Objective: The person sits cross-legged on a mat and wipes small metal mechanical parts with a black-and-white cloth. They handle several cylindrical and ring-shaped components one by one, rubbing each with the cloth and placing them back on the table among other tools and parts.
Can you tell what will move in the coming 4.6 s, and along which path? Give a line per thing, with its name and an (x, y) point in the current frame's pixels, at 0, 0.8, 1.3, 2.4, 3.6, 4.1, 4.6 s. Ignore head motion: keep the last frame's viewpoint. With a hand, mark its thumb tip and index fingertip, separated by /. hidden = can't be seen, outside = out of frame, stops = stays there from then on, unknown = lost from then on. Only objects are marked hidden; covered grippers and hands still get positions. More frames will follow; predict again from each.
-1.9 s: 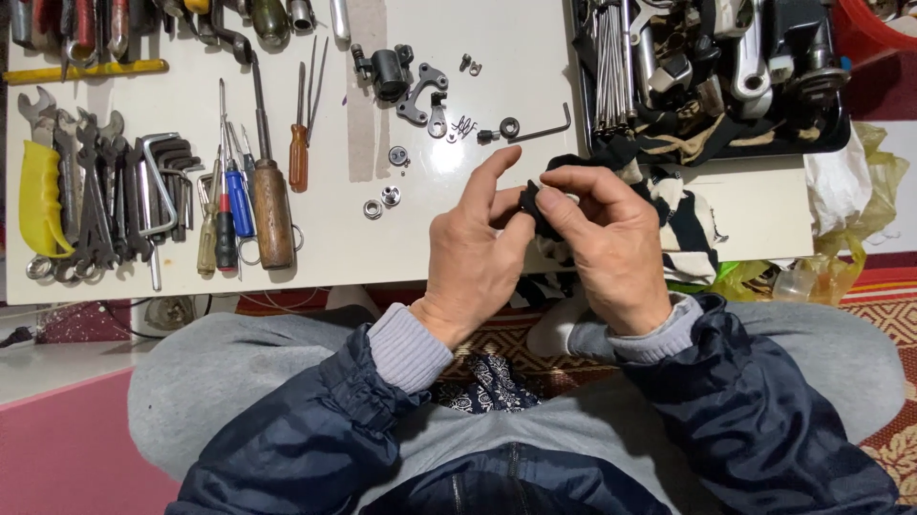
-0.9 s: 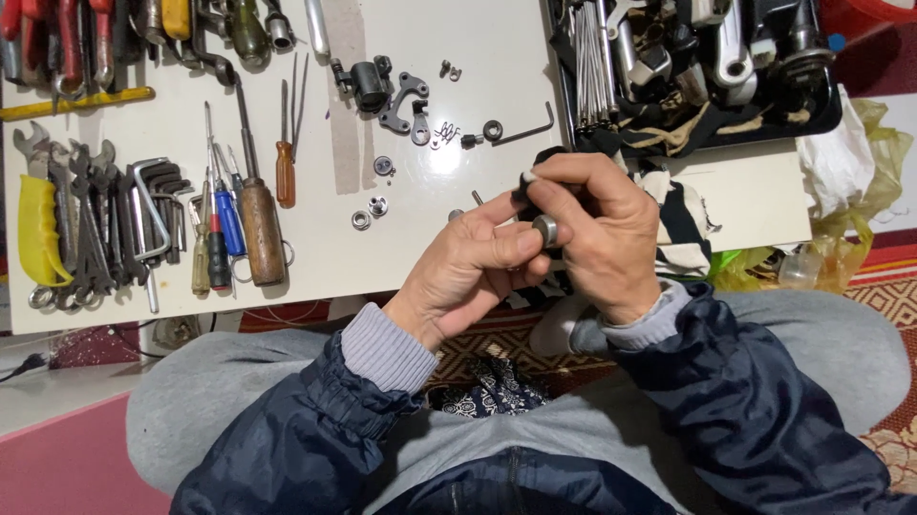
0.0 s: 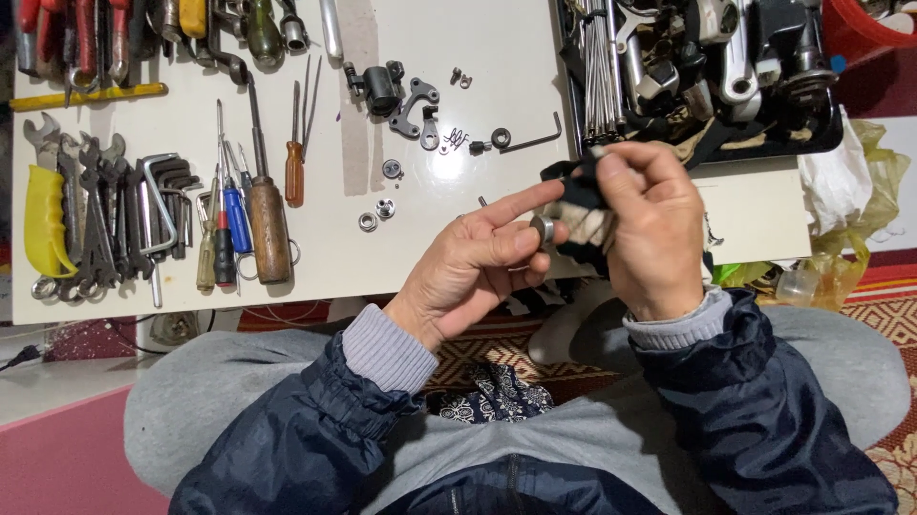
black-and-white cloth: (587, 212) (576, 212) (597, 226) (566, 221) (575, 230) (564, 233) (583, 231)
silver cylindrical piston: (543, 230) (546, 234) hidden (532, 219) hidden (517, 222) (521, 227)
left hand: (535, 235)/(554, 191) (537, 241)/(559, 196) (525, 227)/(534, 203) (521, 224)/(531, 214) (522, 236)/(528, 217) (506, 223)/(517, 200) (521, 242)/(515, 200)
right hand: (610, 156)/(609, 142) (588, 171)/(577, 149) (534, 211)/(527, 182) (585, 178)/(582, 188) (535, 221)/(549, 201) (570, 199)/(572, 194) (531, 223)/(529, 212)

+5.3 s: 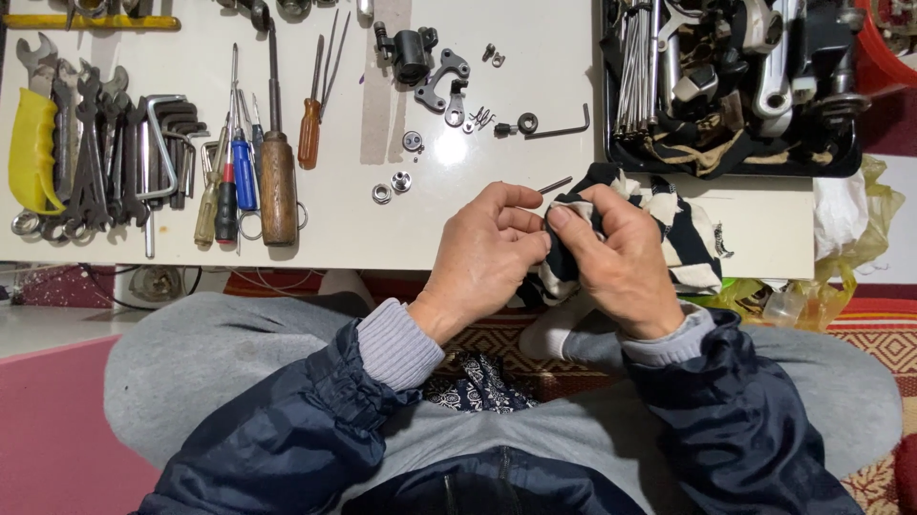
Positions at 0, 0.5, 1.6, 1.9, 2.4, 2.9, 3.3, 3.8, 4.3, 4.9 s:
black-and-white cloth: (630, 222) (591, 228) (625, 224) (622, 228) (623, 229) (623, 228) (624, 226) (636, 214) stops
left hand: (544, 244)/(535, 204) (538, 224)/(540, 204) (544, 233)/(546, 203) (546, 240)/(547, 209) (545, 240)/(546, 210) (542, 239)/(547, 211) (550, 243)/(548, 217) (538, 224)/(542, 205) (545, 226)/(553, 211) (531, 227)/(540, 217)
right hand: (547, 214)/(549, 224) (593, 189)/(583, 189) (547, 222)/(554, 201) (566, 208)/(572, 195) (552, 222)/(561, 208) (554, 224)/(566, 213) (561, 217)/(576, 203) (548, 203)/(545, 190) (566, 201)/(563, 205) (546, 204)/(531, 196)

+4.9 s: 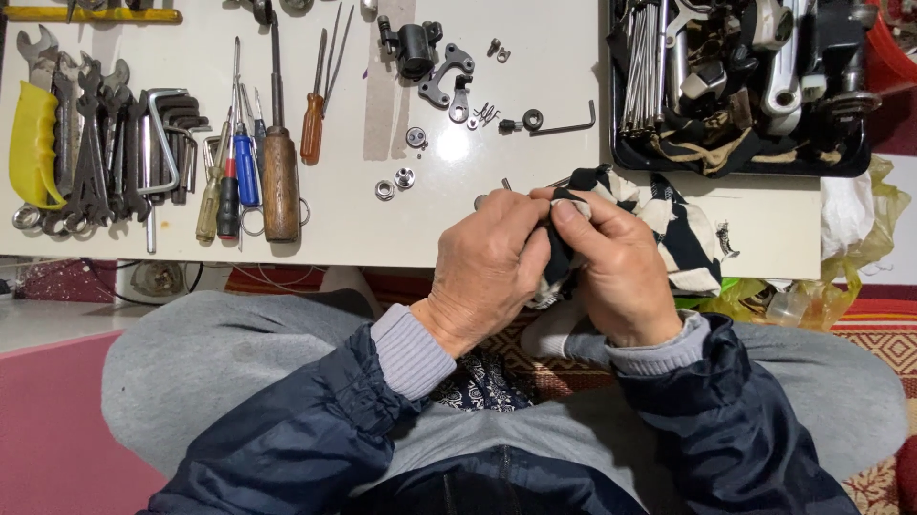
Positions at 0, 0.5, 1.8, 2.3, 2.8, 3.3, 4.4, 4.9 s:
black-and-white cloth: (642, 217) (615, 239) (682, 229) (678, 227) (683, 223) (671, 215) (677, 214) (679, 213)
silver cylindrical piston: hidden (519, 218) (490, 166) stops
small dark metal disc: (481, 202) hidden (490, 198) (508, 192) (586, 212) hidden (594, 210) (591, 210)
left hand: (538, 225)/(547, 214) (524, 223)/(524, 205) (494, 203)/(472, 199) (509, 184)/(513, 203) (577, 201)/(578, 216) (589, 226)/(596, 213) (584, 212)/(590, 207) (581, 207)/(587, 205)
right hand: (554, 201)/(539, 193) (644, 187)/(627, 181) (731, 173)/(724, 159) (730, 179)/(747, 162) (606, 222)/(620, 205) (603, 230)/(606, 205) (611, 212)/(608, 207) (602, 213)/(606, 206)

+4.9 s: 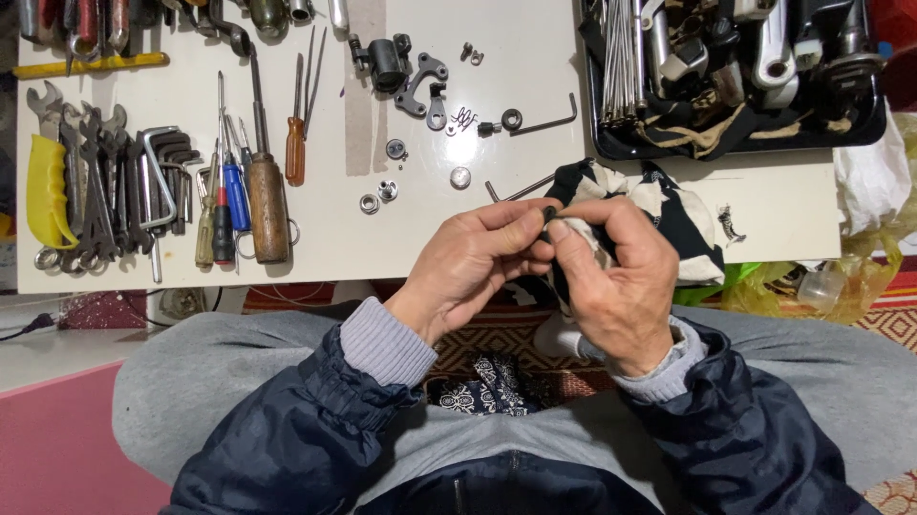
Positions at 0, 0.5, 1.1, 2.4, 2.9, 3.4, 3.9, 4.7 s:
black-and-white cloth: (633, 212) (629, 225) (631, 217) (613, 220) (605, 219) (608, 219) (612, 219) (608, 233)
small dark metal disc: (549, 215) (548, 214) (547, 214) (542, 219) (539, 212) (537, 215) (510, 219) (474, 223)
left hand: (539, 212)/(552, 207) (546, 227)/(554, 215) (538, 225)/(549, 207) (534, 222)/(543, 208) (533, 224)/(543, 213) (532, 220)/(539, 198) (531, 223)/(535, 203) (461, 220)/(472, 211)
right hand: (556, 218)/(560, 210) (571, 206)/(574, 202) (562, 212)/(567, 202) (542, 222)/(546, 207) (548, 208)/(552, 195) (553, 205)/(562, 190) (536, 216)/(538, 203) (580, 178)/(580, 158)

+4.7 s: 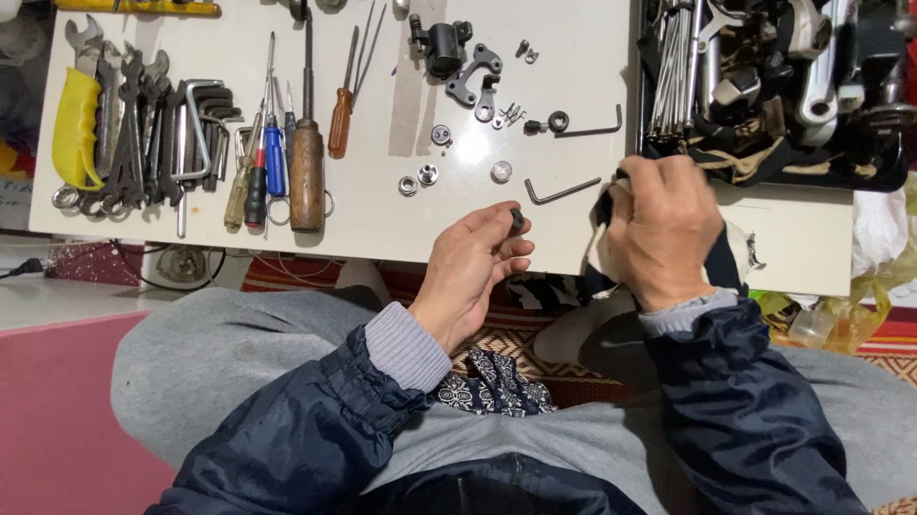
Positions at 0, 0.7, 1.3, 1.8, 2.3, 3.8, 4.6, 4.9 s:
black-and-white cloth: (652, 246) (677, 230) stops
silver cylindrical piston: (502, 172) (508, 173) (514, 180) (514, 181) (507, 186) (515, 202) (531, 205) (533, 206)
small dark metal disc: (516, 220) (499, 212) (502, 214) (503, 217) (505, 217) (511, 222) (522, 221) (523, 219)
left hand: (506, 216)/(512, 209) (486, 212)/(497, 205) (489, 212)/(499, 204) (491, 214)/(501, 208) (491, 215)/(502, 207) (500, 208)/(511, 199) (508, 209)/(526, 207) (510, 207)/(526, 206)
right hand: (621, 190)/(626, 171) (513, 184)/(512, 161) (521, 184)/(516, 172) (518, 187)/(518, 170) (506, 190)/(510, 174) (516, 214)/(513, 183) (546, 202)/(533, 186) (549, 202)/(530, 186)

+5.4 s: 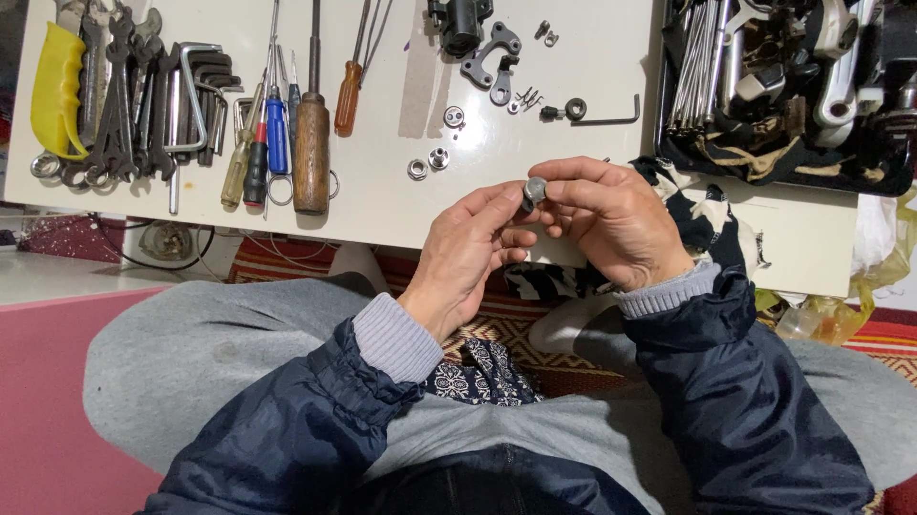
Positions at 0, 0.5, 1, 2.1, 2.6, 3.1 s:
silver cylindrical piston: (536, 189) (540, 185) (534, 187) (536, 185) (541, 187) (561, 180)
left hand: (516, 190)/(529, 189) (519, 195)/(531, 189) (524, 200)/(533, 193) (528, 200)/(536, 193) (532, 202)/(538, 195) (514, 202)/(518, 179)
right hand: (547, 188)/(534, 169) (550, 188)/(540, 163) (541, 190)/(541, 165) (540, 194)/(533, 162) (540, 200)/(538, 165) (565, 193)/(557, 162)

